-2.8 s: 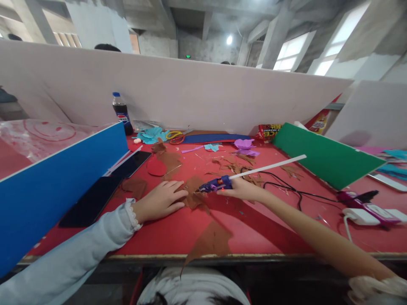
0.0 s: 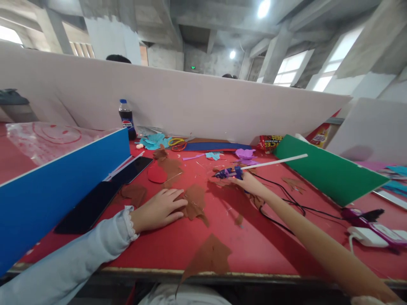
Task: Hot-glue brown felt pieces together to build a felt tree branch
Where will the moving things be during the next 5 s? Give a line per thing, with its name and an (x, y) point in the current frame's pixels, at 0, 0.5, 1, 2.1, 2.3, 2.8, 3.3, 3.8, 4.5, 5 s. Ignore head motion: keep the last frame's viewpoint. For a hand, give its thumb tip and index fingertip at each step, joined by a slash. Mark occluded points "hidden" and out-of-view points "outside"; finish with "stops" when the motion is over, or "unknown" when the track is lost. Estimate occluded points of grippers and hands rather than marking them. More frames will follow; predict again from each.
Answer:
left hand: (182, 214)/(186, 208) (182, 214)/(186, 207) (183, 214)/(185, 205) (178, 197)/(182, 189) (181, 191)/(180, 187) (184, 198)/(189, 199) (177, 199)/(194, 198) (166, 181)/(166, 180) (162, 181)/(161, 184) (160, 181)/(160, 183)
right hand: (229, 178)/(228, 178) (227, 179)/(226, 179) (251, 171)/(257, 172) (211, 214)/(219, 222) (205, 225)/(213, 231) (198, 213)/(194, 203) (199, 215)/(198, 196) stops

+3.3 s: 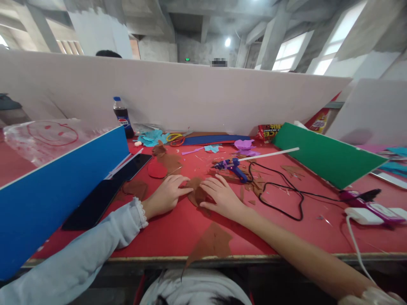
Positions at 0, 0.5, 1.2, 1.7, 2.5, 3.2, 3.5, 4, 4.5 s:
wooden toothpick: (175, 171) (175, 171) (171, 171) (169, 170) (191, 198) (190, 195) (188, 192) (183, 188) (180, 178)
left hand: (178, 193)/(194, 191) (166, 176)/(166, 175) (162, 177)/(161, 179) (160, 176)/(160, 178) (173, 203)/(187, 200) (174, 203)/(185, 198) (173, 201)/(182, 196) (171, 198)/(178, 192) (169, 189)/(179, 179)

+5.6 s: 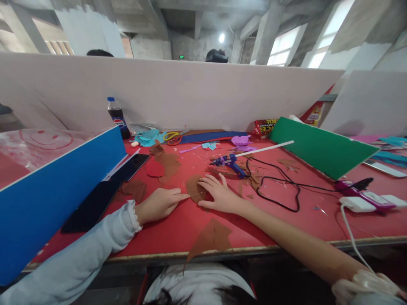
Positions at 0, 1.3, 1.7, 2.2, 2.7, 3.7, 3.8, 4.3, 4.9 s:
wooden toothpick: (193, 196) (194, 193) (193, 202) (194, 202) (190, 188) (174, 179) (170, 179) (179, 182) (172, 177)
left hand: (178, 200)/(190, 197) (175, 200)/(191, 196) (178, 202)/(192, 203) (178, 202)/(192, 204) (173, 195)/(186, 190) (163, 191)/(174, 181) (161, 189)/(170, 180) (169, 190)/(176, 184) (166, 184)/(166, 184)

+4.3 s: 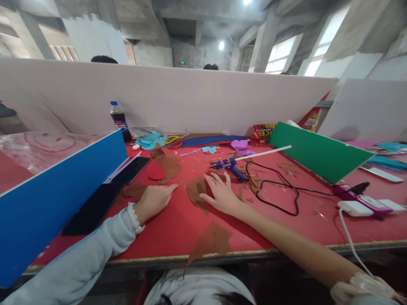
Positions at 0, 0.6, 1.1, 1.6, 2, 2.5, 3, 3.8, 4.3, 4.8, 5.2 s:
brown felt branch piece: (196, 192) (196, 193) (196, 192) (194, 193) (192, 191) (191, 188) stops
wooden toothpick: (179, 186) (173, 180) (168, 183) (171, 180) hidden hidden hidden hidden hidden hidden hidden
left hand: (170, 193)/(176, 187) (167, 187)/(167, 187) (161, 184)/(159, 185) (164, 181)/(162, 183) (173, 178)/(173, 181) (198, 165)/(206, 162) (195, 164)/(199, 163) (205, 162)/(209, 161) (202, 161)/(206, 160) (201, 162)/(207, 161) (196, 164)/(203, 163)
right hand: (201, 195)/(202, 176) (203, 196)/(199, 184) (205, 191)/(199, 185) (200, 202)/(193, 190) (195, 212)/(188, 198) (195, 213)/(187, 199) (195, 212)/(187, 199) (197, 212)/(188, 202) (197, 211)/(188, 202) (198, 211)/(187, 201) (198, 211)/(187, 198)

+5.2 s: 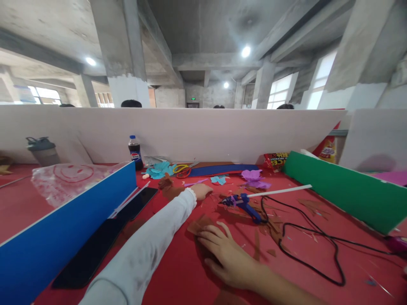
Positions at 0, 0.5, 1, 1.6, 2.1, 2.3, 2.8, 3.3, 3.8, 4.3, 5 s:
wooden toothpick: hidden (210, 196) (207, 196) (200, 198) stops
left hand: (206, 196)/(213, 195) (207, 194)/(209, 196) (198, 197)/(198, 199) (192, 195)/(193, 197) (193, 197)/(192, 199) (193, 198)/(193, 199) (193, 190)/(195, 193) (189, 187)/(195, 187) (189, 196)/(189, 201) (192, 221)/(192, 224) (196, 231)/(199, 235)
right hand: (208, 263)/(195, 243) (209, 263)/(195, 243) (209, 262)/(195, 242) (210, 262)/(196, 241) (209, 262)/(196, 242) (209, 261)/(196, 242) (207, 261)/(196, 241) (209, 260)/(197, 241) (209, 259)/(197, 241) (192, 291)/(192, 256) (190, 298)/(190, 263)

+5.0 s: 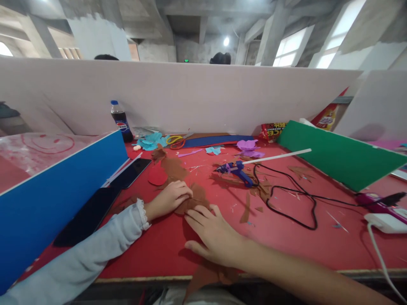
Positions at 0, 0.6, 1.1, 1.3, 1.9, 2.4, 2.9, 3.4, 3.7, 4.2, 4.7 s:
left hand: (190, 196)/(192, 199) (190, 196)/(193, 198) (190, 195)/(191, 198) (191, 195)/(191, 198) (187, 192)/(190, 194) (176, 195)/(183, 198) (189, 203)/(188, 206) (185, 206)/(187, 194) stops
right hand: (185, 246)/(184, 221) (204, 209)/(195, 207) (206, 205)/(202, 199) (206, 206)/(202, 198) (204, 205)/(201, 201) (203, 205)/(201, 201) (202, 206)/(201, 201) (203, 212)/(202, 202) (203, 212)/(202, 202) (208, 214)/(205, 202) (209, 211)/(206, 202)

